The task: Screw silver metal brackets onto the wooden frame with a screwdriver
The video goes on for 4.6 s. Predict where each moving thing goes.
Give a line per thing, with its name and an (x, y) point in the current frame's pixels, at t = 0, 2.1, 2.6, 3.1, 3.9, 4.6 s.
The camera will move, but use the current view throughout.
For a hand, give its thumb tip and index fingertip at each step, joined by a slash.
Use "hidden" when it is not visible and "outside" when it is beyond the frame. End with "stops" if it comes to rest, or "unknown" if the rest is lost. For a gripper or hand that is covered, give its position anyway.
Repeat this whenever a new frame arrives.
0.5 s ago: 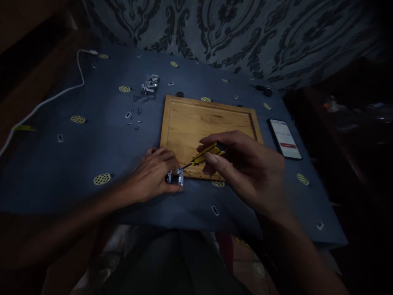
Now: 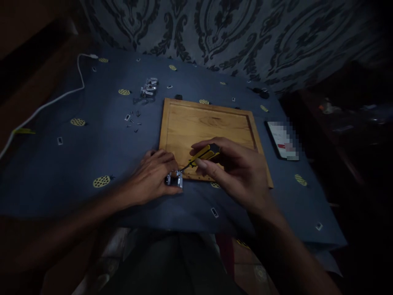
yellow and black screwdriver: (201, 157) (216, 248) (243, 171) (221, 165) (209, 153) (204, 155)
right hand: (193, 159)/(192, 154) (202, 261)/(201, 240) (235, 168)/(233, 164) (213, 162)/(213, 158) (199, 154)/(198, 148) (192, 159)/(189, 152)

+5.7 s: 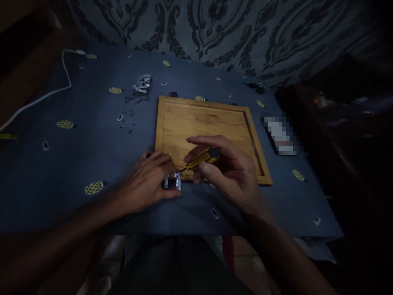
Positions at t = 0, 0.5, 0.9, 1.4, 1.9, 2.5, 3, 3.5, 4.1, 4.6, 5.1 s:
yellow and black screwdriver: (200, 160) (201, 162) (200, 163) (197, 166) (199, 168) (202, 164) (213, 167) (208, 165) (203, 161) (205, 171) (204, 163)
right hand: (191, 165)/(184, 146) (182, 163)/(191, 163) (191, 168)/(188, 161) (190, 170)/(182, 153) (186, 171)/(189, 163) (194, 168)/(194, 162) (209, 165)/(210, 157) (202, 163)/(201, 159) (191, 161)/(195, 155) (196, 174)/(198, 167) (195, 164)/(196, 159)

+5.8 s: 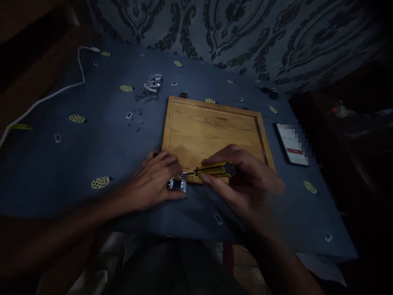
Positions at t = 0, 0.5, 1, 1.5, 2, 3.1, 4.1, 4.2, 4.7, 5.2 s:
yellow and black screwdriver: (210, 170) (249, 176) (220, 168) (215, 169) (214, 174) (214, 170) (210, 176) (211, 177) (212, 167) (238, 152)
right hand: (197, 170)/(203, 166) (232, 175)/(246, 166) (211, 164)/(216, 163) (207, 171)/(209, 160) (196, 176)/(204, 171) (204, 168)/(202, 165) (202, 179)/(201, 166) (207, 181)/(204, 163) (208, 167)/(207, 159) (247, 136)/(245, 136)

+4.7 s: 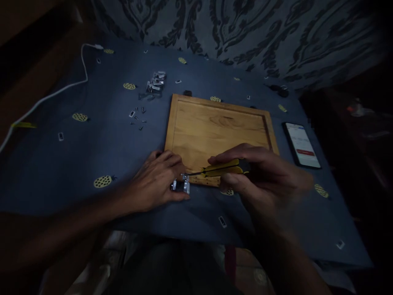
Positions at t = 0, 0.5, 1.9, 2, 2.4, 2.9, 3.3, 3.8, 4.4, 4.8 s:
yellow and black screwdriver: (218, 170) (248, 154) (263, 152) (263, 159) (243, 169) (232, 166) (227, 170) (225, 175) stops
right hand: (213, 169)/(213, 161) (258, 138)/(256, 137) (298, 128)/(272, 138) (292, 143)/(269, 146) (256, 163)/(241, 159) (237, 160)/(226, 158) (221, 172)/(213, 165) (209, 174)/(214, 171) (209, 176)/(208, 170) (213, 174)/(214, 165)

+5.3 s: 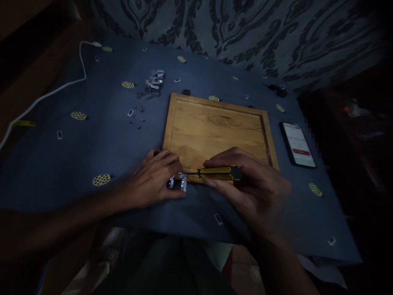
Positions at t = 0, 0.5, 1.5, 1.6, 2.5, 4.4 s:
yellow and black screwdriver: (213, 172) (213, 170) (211, 170) (222, 172) (219, 170) (247, 179)
right hand: (197, 174)/(202, 170) (195, 166)/(207, 170) (194, 167)/(202, 169) (208, 169)/(212, 166) (207, 167)/(210, 167) (223, 178)/(222, 170)

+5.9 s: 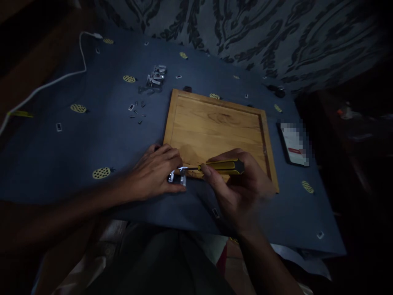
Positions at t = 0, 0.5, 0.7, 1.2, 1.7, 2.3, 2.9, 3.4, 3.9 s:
yellow and black screwdriver: (215, 167) (215, 167) (214, 168) (212, 168) (229, 173) (219, 168) (213, 167) (210, 168) (246, 170)
right hand: (200, 161)/(210, 170) (203, 167)/(200, 166) (201, 166)/(197, 170) (196, 168)/(198, 166) (214, 171)/(212, 166) (206, 166)/(206, 164) (198, 170)/(198, 169) (192, 168)/(196, 166) (223, 168)/(225, 162)

